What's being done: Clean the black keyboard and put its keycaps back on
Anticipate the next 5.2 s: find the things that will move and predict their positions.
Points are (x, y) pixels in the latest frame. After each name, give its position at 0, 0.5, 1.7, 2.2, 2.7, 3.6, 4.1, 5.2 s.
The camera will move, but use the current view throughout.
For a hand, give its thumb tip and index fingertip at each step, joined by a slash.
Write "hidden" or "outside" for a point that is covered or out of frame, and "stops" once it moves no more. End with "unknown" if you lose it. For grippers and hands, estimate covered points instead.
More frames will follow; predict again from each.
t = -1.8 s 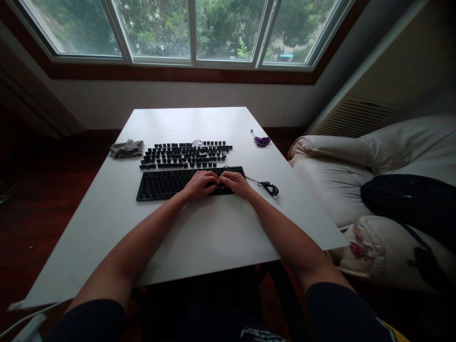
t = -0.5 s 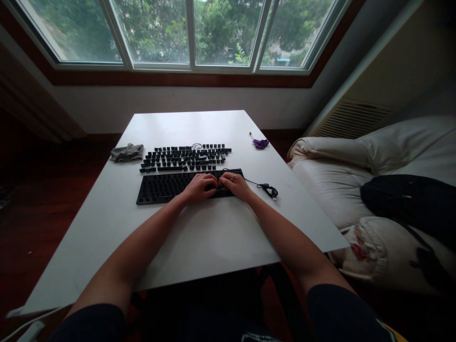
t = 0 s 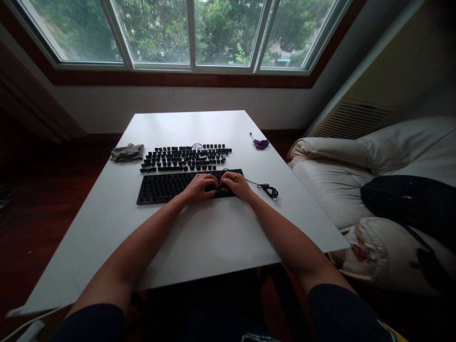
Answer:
black keycap: hidden (218, 184) (215, 181) (214, 179) (213, 176) (213, 176) (213, 176) (210, 176)
left hand: (215, 192)/(219, 189) (217, 190)/(217, 188) (215, 186)/(217, 183) (213, 181)/(215, 180) (212, 181)/(212, 175) stops
right hand: (222, 180)/(222, 183) (224, 176)/(223, 180) (227, 171)/(225, 176) (227, 171)/(225, 176) (223, 176)/(222, 176) (224, 178)/(223, 177) (224, 176)/(223, 176) (224, 174)/(223, 176)

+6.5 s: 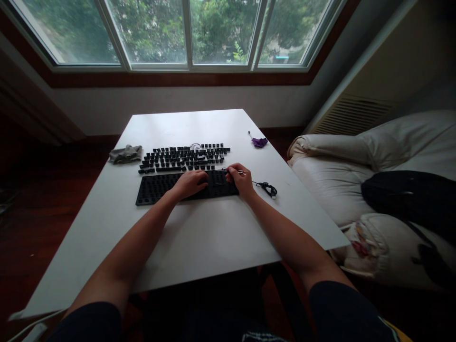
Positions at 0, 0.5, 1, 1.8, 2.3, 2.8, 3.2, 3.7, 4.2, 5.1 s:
keycap puller: (232, 171) (233, 170) (237, 168) (240, 166) (242, 166) (242, 166) (242, 166) (243, 166) (244, 166) (234, 170)
black keycap: hidden hidden hidden (201, 176) (208, 168) (219, 163) (220, 163) (219, 165) stops
left hand: (206, 184)/(208, 180) (204, 183)/(207, 179) (203, 180)/(205, 176) (204, 181)/(205, 177) (210, 170)/(211, 167) (221, 167)/(222, 165) (220, 168)/(222, 166) (221, 168)/(221, 166) (228, 186)/(228, 183) (228, 199)/(229, 186)
right hand: (230, 167)/(228, 171) (232, 166)/(228, 170) (236, 162)/(231, 167) (237, 164)/(235, 166) (239, 164)/(236, 167) (240, 164)/(236, 167) (240, 163)/(237, 167) (240, 164)/(237, 167) (240, 164)/(240, 162) (231, 171)/(234, 178)

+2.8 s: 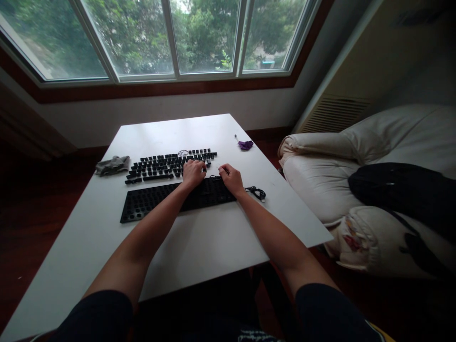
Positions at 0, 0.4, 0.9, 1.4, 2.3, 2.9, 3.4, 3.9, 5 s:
keycap puller: (224, 170) (224, 170) (225, 170) (226, 170) (216, 175) (214, 181) (213, 186) (215, 182) (220, 188)
left hand: (205, 172)/(206, 170) (205, 173)/(207, 171) (206, 173)/(206, 172) (211, 191)/(211, 188) (212, 204)/(212, 191) stops
right hand: (221, 168)/(219, 171) (221, 168)/(219, 171) (221, 168)/(219, 171) (222, 168)/(222, 166) (212, 177)/(216, 182) (210, 184)/(212, 188) (208, 189)/(211, 192) (211, 183)/(215, 189) (216, 191)/(220, 193)

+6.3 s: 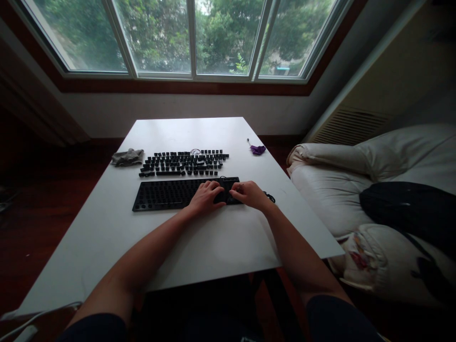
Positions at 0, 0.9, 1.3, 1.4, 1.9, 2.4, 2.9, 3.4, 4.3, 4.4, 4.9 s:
keycap puller: (235, 190) (231, 191) (238, 187) (239, 186) (242, 183) (240, 180) (232, 182) (245, 177) (228, 185) stops
wide black keycap: hidden hidden hidden hidden hidden (231, 188) (222, 186) (218, 188) (219, 185) stops
left hand: (224, 204)/(225, 191) (224, 204)/(225, 191) (224, 204)/(226, 191) (224, 204)/(226, 191) (224, 204)/(225, 191) (225, 203)/(225, 192) (222, 192)/(221, 189) (222, 191)/(222, 187) (219, 187)/(223, 184) stops
right hand: (231, 192)/(233, 196) (228, 194)/(231, 197) (233, 190)/(237, 195) (233, 189)/(236, 193) (236, 187)/(237, 191) (237, 179)/(239, 185) (236, 178)/(234, 182) (244, 173)/(239, 176) (222, 190)/(224, 186) stops

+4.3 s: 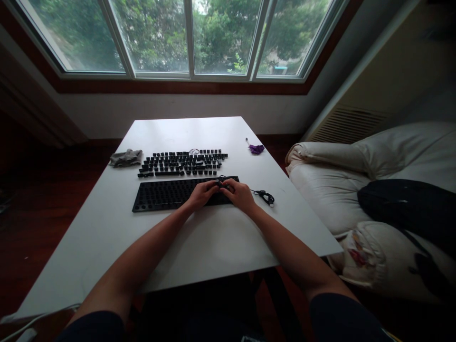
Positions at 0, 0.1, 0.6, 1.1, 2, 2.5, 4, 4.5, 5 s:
keycap puller: (227, 184) (227, 184) (228, 186) (229, 181) (229, 169) (222, 168) (236, 168) (240, 177) (239, 175)
wide black keycap: (218, 184) (218, 184) (220, 183) (221, 179) (220, 171) hidden (220, 171) stops
left hand: (219, 187)/(223, 184) (219, 188)/(223, 185) (219, 188)/(221, 183) (216, 190)/(219, 185) (226, 208)/(224, 197) (226, 207)/(223, 196) (224, 203)/(221, 192) stops
right hand: (222, 189)/(223, 185) (222, 189)/(223, 185) (224, 190)/(224, 186) (226, 183)/(225, 178) (223, 173)/(222, 169) (216, 174)/(215, 169) (233, 161)/(229, 172) (235, 178)/(236, 181) (235, 175)/(237, 177)

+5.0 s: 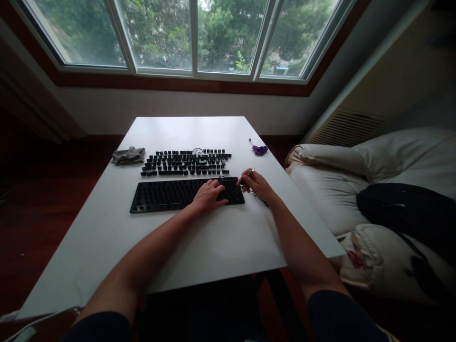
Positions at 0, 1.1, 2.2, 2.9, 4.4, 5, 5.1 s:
keycap puller: (246, 177) (244, 189) (243, 190) (250, 189) (245, 183) (239, 184) (240, 184)
right hand: (243, 176)/(244, 178) (240, 194)/(239, 195) (238, 194)/(237, 196) (246, 193)/(242, 195) (240, 185)/(237, 186) (238, 179)/(239, 183) (237, 180)/(239, 183)

